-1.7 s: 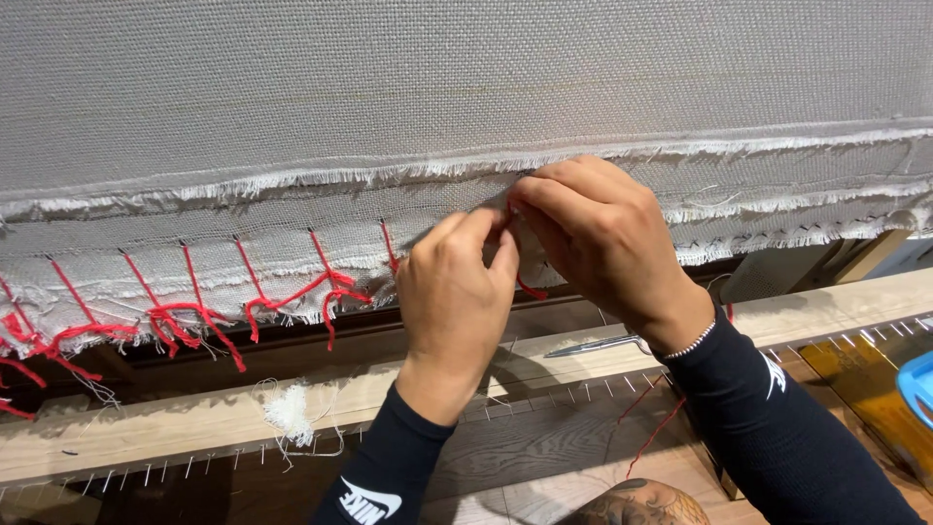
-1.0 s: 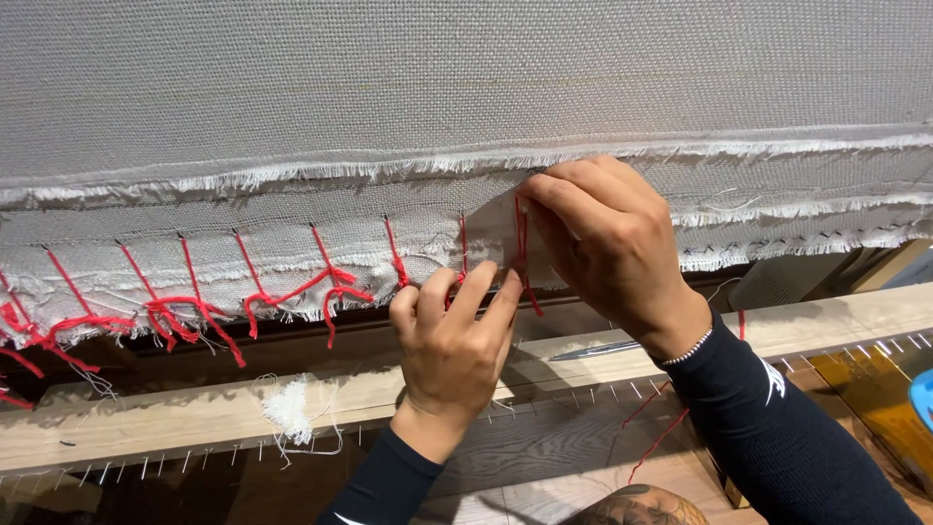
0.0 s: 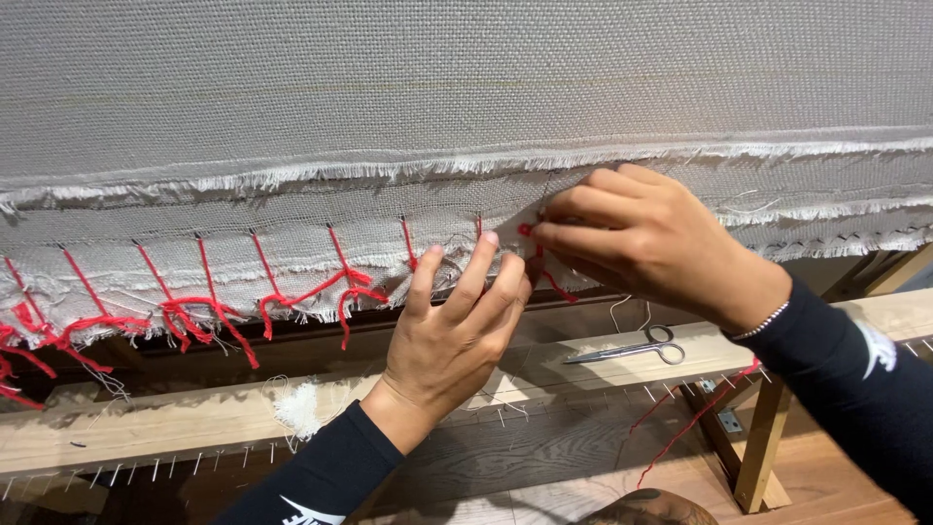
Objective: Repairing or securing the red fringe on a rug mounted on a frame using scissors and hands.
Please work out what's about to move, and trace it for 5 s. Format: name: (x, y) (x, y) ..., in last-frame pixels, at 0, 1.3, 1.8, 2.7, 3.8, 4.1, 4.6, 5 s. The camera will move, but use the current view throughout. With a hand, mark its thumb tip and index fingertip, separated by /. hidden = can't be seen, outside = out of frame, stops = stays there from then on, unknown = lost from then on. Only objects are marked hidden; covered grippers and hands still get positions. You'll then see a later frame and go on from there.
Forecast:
short red yarn piece: (536, 258) (547, 250) (551, 248) (552, 270) stops
left hand: (513, 303)/(516, 274) (520, 309)/(536, 264) (524, 309)/(545, 262) (523, 307)/(545, 259) (502, 309)/(501, 288) (486, 310)/(503, 283) (496, 304)/(516, 285) (492, 302)/(508, 291)
right hand: (568, 256)/(541, 227) (587, 265)/(568, 247) (606, 267)/(597, 227) (631, 310)/(595, 270) (534, 334)/(528, 294) (515, 319)/(516, 292) (518, 318)/(513, 298) (503, 332)/(494, 315)

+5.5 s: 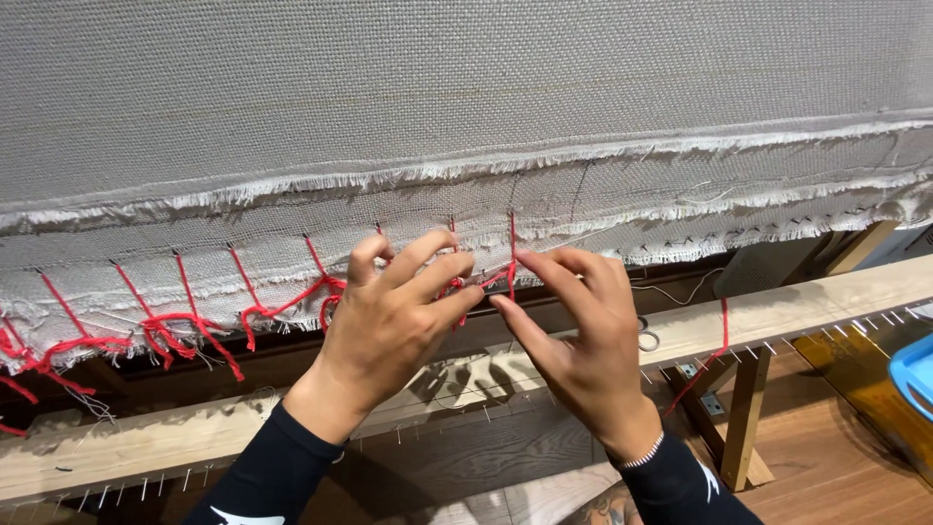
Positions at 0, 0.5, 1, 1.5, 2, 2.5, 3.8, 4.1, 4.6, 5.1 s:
short red yarn piece: (512, 268) (501, 266) (515, 260) (525, 254) (549, 235) (539, 232) (540, 235) (531, 240) stops
left hand: (462, 301)/(478, 288) (471, 266)/(467, 258) (496, 239)/(497, 233) (524, 242)/(517, 236) (539, 237)/(526, 224) (530, 228)/(527, 221) (537, 235)/(536, 227) (532, 231)/(528, 225) stops
right hand: (504, 301)/(523, 251) (522, 286)/(516, 262) (540, 273)/(535, 249) (572, 263)/(557, 233) (562, 237)/(562, 209) (557, 227)/(556, 199) (541, 246)/(524, 234) (551, 250)/(543, 234) (536, 255)/(529, 235) (554, 259)/(552, 237)

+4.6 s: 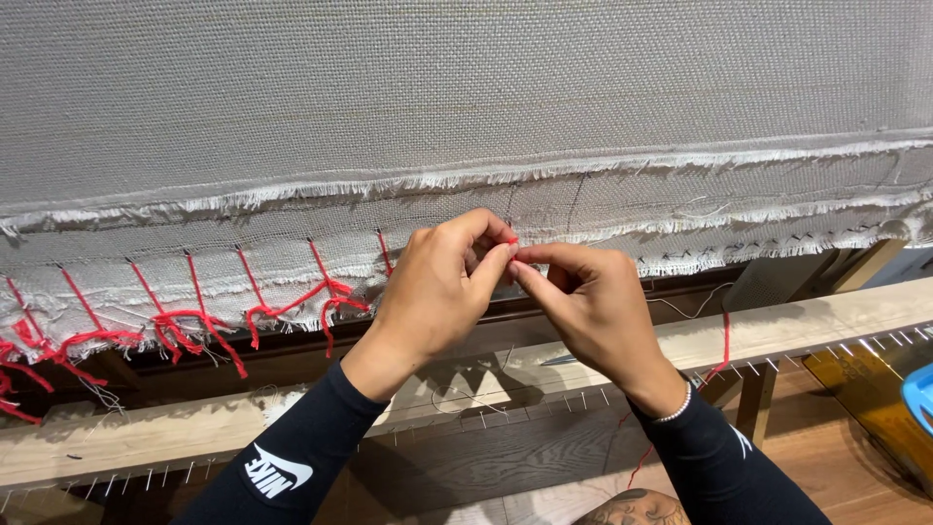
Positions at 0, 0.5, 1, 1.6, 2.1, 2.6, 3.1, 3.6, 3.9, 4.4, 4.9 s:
short red yarn piece: (515, 249) (515, 254) (514, 273) (521, 275) (518, 274) (532, 273) (536, 256) (523, 261) (515, 260) (515, 258) (518, 270)
left hand: (510, 244)/(510, 242) (511, 244)/(507, 241) (495, 240)/(493, 248) (494, 242)/(498, 242) (514, 247)/(513, 235) (531, 261)/(533, 251) (532, 267)/(538, 253) (515, 259)/(514, 255) (515, 259)/(511, 251) (513, 254)/(512, 242) (502, 276)/(504, 265)
right hand: (519, 271)/(514, 252) (536, 276)/(535, 254) (553, 324)/(577, 318) (550, 336)/(562, 320) (552, 322)/(554, 311) (578, 294)/(586, 278) (553, 261)/(552, 244) (553, 267)/(556, 244) (560, 270)/(572, 268) (525, 277)/(544, 237) (533, 273)/(555, 245)

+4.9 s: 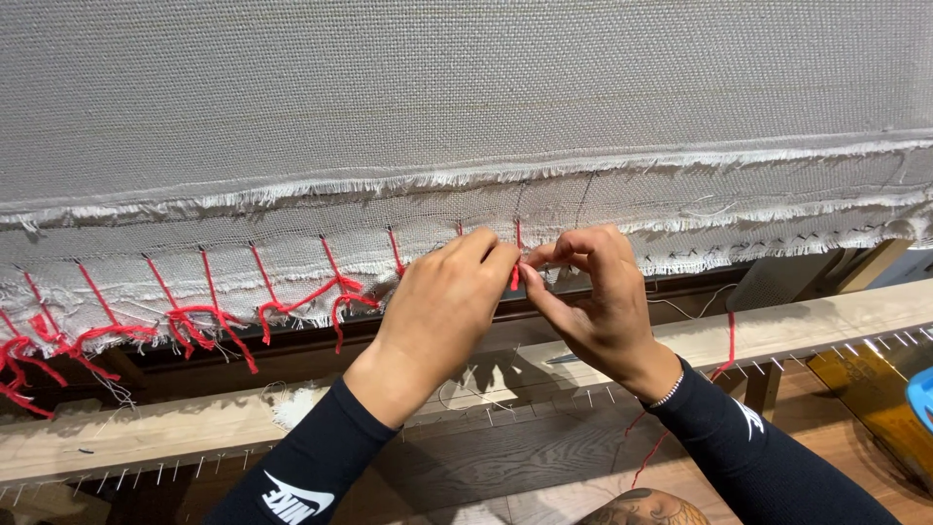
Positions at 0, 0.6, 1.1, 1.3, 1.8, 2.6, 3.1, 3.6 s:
long red yarn strand: (722, 367) (722, 367) (722, 367) (722, 367) (722, 367) (722, 367) (746, 359) (760, 386)
left hand: (499, 275)/(502, 263) (514, 258)/(504, 256) (489, 262)/(476, 270) (490, 266)/(477, 272) (479, 267)/(472, 268) (628, 377)/(613, 360) (683, 356)/(643, 321) (686, 361)/(649, 305)
right hand: (530, 272)/(553, 244) (532, 272)/(551, 247) (564, 278)/(576, 265) (571, 288)/(584, 275) (553, 329)/(572, 320) (715, 321)/(704, 283) (738, 316)/(754, 315) (718, 308)/(717, 305)

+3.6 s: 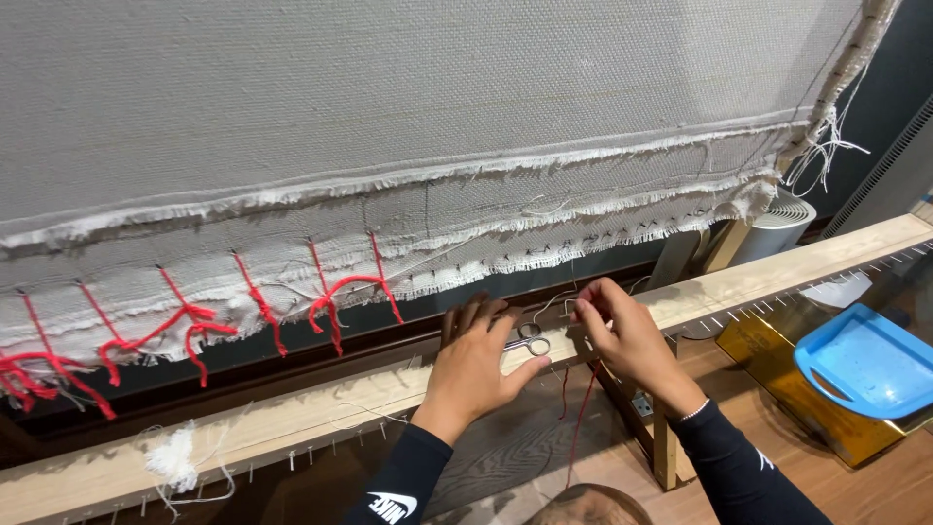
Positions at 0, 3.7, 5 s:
long red yarn strand: (592, 376) (528, 328) (554, 355)
left hand: (547, 361)/(517, 311) (474, 314)/(495, 294) (428, 215)/(521, 172)

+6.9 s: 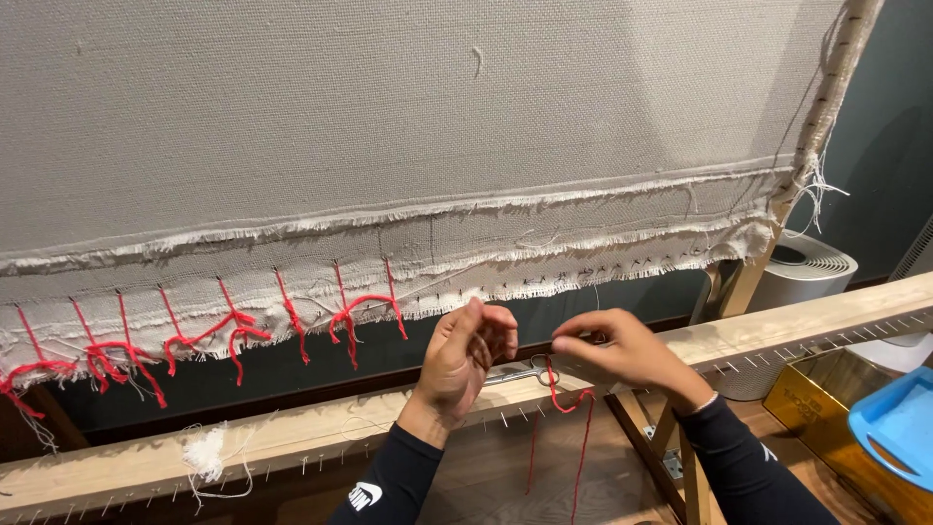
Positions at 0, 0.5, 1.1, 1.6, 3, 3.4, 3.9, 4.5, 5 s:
long red yarn strand: (586, 394) (585, 403) (586, 409) (590, 407) (462, 387) (455, 397) (446, 393) (431, 403) (422, 392)
small metal scissors: (515, 375) (520, 393) (522, 390) (535, 382) (515, 397) (504, 406) (522, 386) (569, 310) (530, 283)
left hand: (467, 302)/(502, 323) (491, 330)/(512, 357) (521, 398)/(515, 394) (535, 383)/(529, 354) (459, 273)/(473, 255) (440, 267)/(449, 251) (400, 253)/(415, 241) (428, 266)/(430, 240) (421, 264)/(425, 244)
right hand: (566, 338)/(557, 339) (558, 373)/(553, 369) (550, 376)/(551, 368) (561, 349)/(547, 342) (548, 427)/(542, 417) (518, 413)/(515, 401) (548, 403)/(535, 381) (520, 302)/(513, 282) (490, 277)/(487, 261)

